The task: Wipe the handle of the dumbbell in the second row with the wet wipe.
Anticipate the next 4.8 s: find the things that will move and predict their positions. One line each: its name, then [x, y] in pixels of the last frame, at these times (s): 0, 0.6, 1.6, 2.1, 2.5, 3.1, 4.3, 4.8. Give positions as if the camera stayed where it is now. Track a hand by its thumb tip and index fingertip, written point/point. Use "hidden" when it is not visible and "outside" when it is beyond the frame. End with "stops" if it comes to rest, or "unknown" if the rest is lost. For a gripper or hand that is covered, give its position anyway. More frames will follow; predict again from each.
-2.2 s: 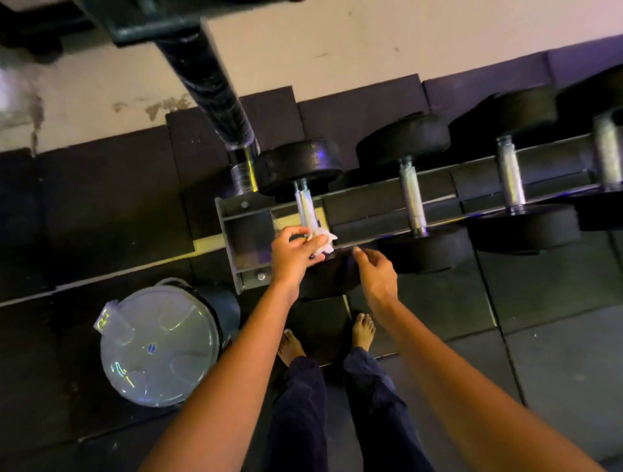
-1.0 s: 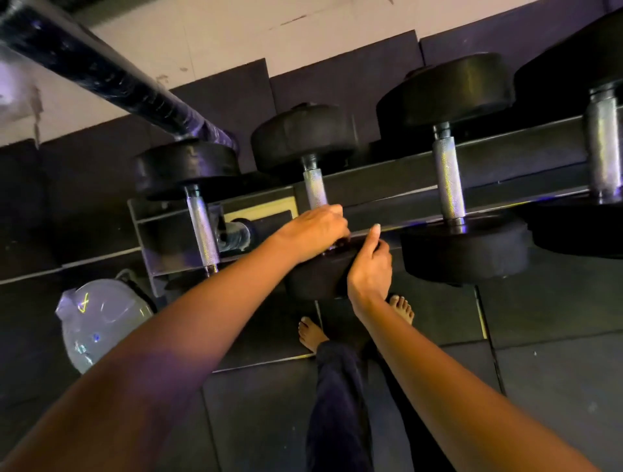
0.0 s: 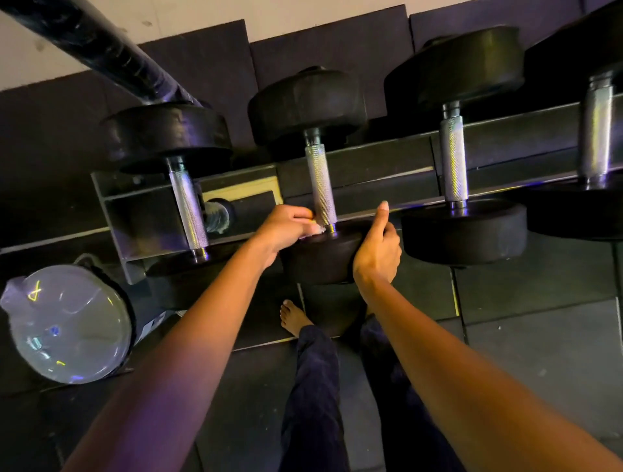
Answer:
white wet wipe: [317, 229] [303, 196] [306, 162] [326, 139] [316, 148] [325, 171] [314, 180] [335, 193]
left hand: [315, 233]/[322, 225] [302, 199]/[287, 181] [308, 150]/[304, 148] [340, 174]/[340, 156] [312, 156]/[306, 148] [329, 179]/[328, 173] [313, 185]/[310, 178] [338, 199]/[334, 198]

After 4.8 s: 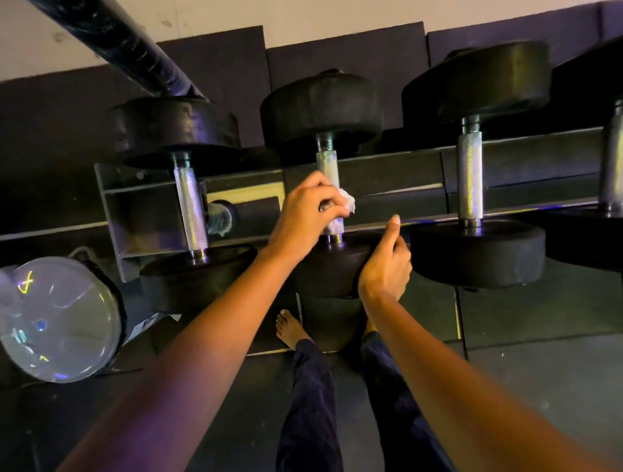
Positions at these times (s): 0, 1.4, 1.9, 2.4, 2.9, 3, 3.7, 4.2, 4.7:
white wet wipe: [344, 202] [323, 201] [327, 173] [326, 202] [339, 220] [357, 216] [526, 201] [490, 219] [494, 216]
left hand: [346, 209]/[342, 207] [327, 204]/[321, 203] [313, 173]/[324, 168] [318, 195]/[333, 196] [335, 206]/[331, 199] [356, 207]/[353, 196] [517, 201]/[516, 188] [491, 221]/[482, 223] [501, 222]/[481, 223]
right hand: [402, 219]/[384, 228] [401, 219]/[384, 228] [402, 220]/[385, 227] [403, 221]/[386, 228] [389, 245]/[381, 251] [401, 258]/[394, 263] [562, 243]/[544, 241] [499, 249]/[503, 220] [519, 246]/[509, 219]

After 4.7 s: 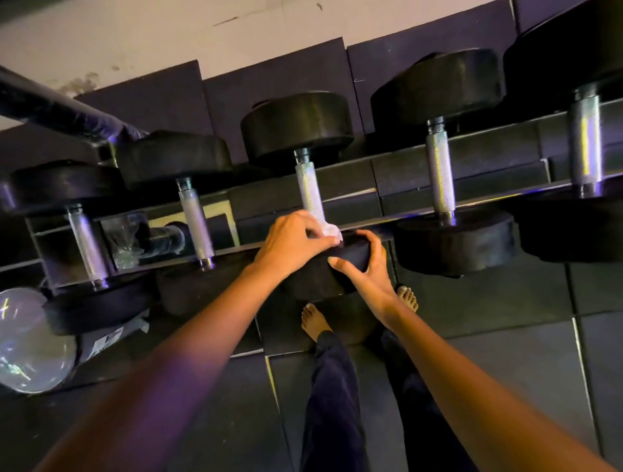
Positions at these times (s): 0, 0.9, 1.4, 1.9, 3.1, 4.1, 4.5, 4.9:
white wet wipe: [330, 233] [304, 225] [300, 227] [287, 192] [311, 156] [307, 195] [300, 179] [297, 194]
left hand: [334, 238]/[322, 238] [317, 240]/[310, 236] [300, 241]/[312, 229] [281, 199]/[283, 188] [317, 180]/[317, 163] [312, 201]/[313, 179] [302, 186]/[303, 177] [303, 195]/[299, 184]
right hand: [329, 261]/[351, 232] [327, 262]/[351, 232] [329, 262]/[349, 233] [367, 234]/[360, 225] [372, 230]/[358, 233] stops

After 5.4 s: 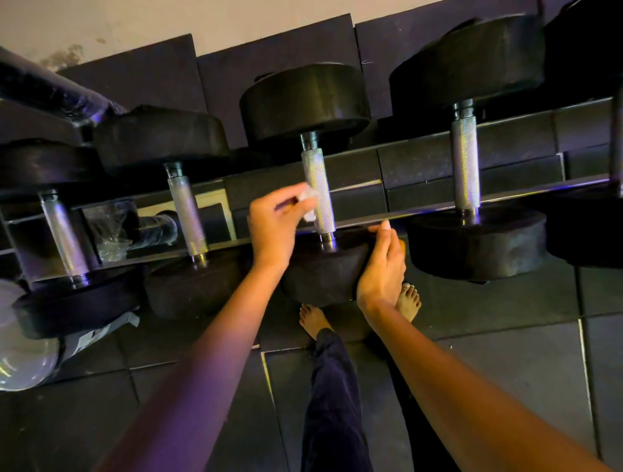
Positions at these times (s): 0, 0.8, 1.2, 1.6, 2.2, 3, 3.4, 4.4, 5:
white wet wipe: [309, 202] hidden hidden [323, 203] [302, 172] [314, 173] [334, 190] [318, 205] [307, 206]
left hand: [310, 200]/[301, 182] [344, 187]/[331, 195] [326, 218]/[332, 207] [322, 207]/[322, 196] [307, 181]/[303, 176] [330, 206]/[331, 192] [346, 225]/[332, 224] [321, 206]/[321, 196] [314, 206]/[309, 200]

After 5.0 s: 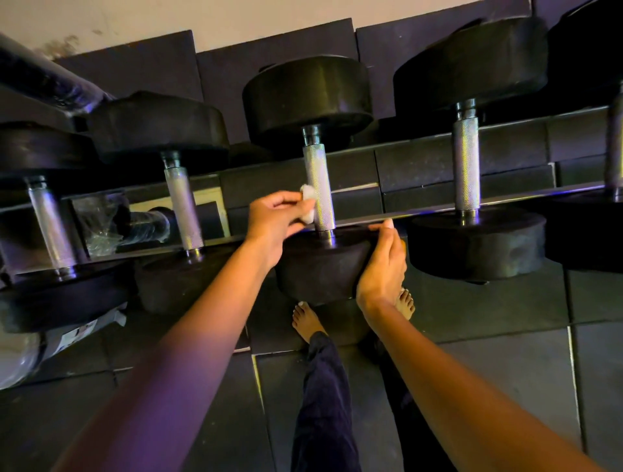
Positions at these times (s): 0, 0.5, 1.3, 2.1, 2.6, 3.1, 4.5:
white wet wipe: [308, 202] [302, 166] [387, 217] [491, 200] [494, 210] [459, 198] [446, 124]
left hand: [315, 202]/[310, 196] [305, 163]/[311, 158] [388, 216]/[386, 205] [496, 210]/[494, 202] [503, 198]/[491, 198] [468, 214]/[460, 215] [440, 143]/[442, 132]
right hand: [392, 226]/[373, 225] [393, 225]/[372, 225] [461, 244]/[448, 249] [532, 229]/[532, 203] [529, 230]/[524, 204] [546, 201]/[508, 204] [539, 204]/[507, 210]

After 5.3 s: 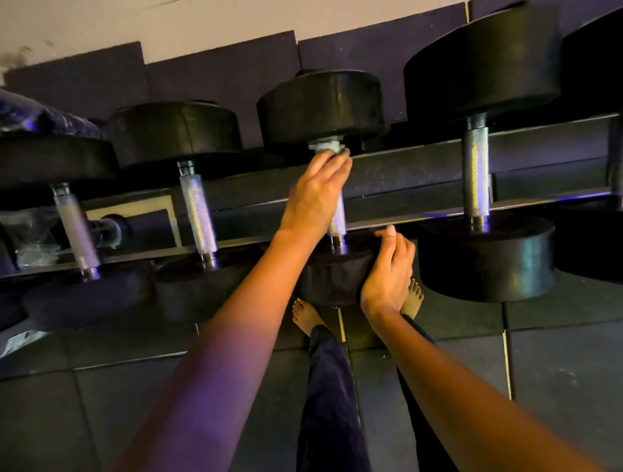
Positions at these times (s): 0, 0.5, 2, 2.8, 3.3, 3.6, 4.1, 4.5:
white wet wipe: [327, 147] [338, 202] [315, 163] [339, 197] [348, 185] [346, 204] [318, 177] [339, 178]
left hand: [337, 181]/[346, 163] [337, 215]/[341, 211] [318, 177]/[313, 173] [348, 197]/[340, 195] [349, 199]/[339, 202] [350, 214]/[342, 216] [331, 187]/[327, 181] [316, 179]/[327, 176]

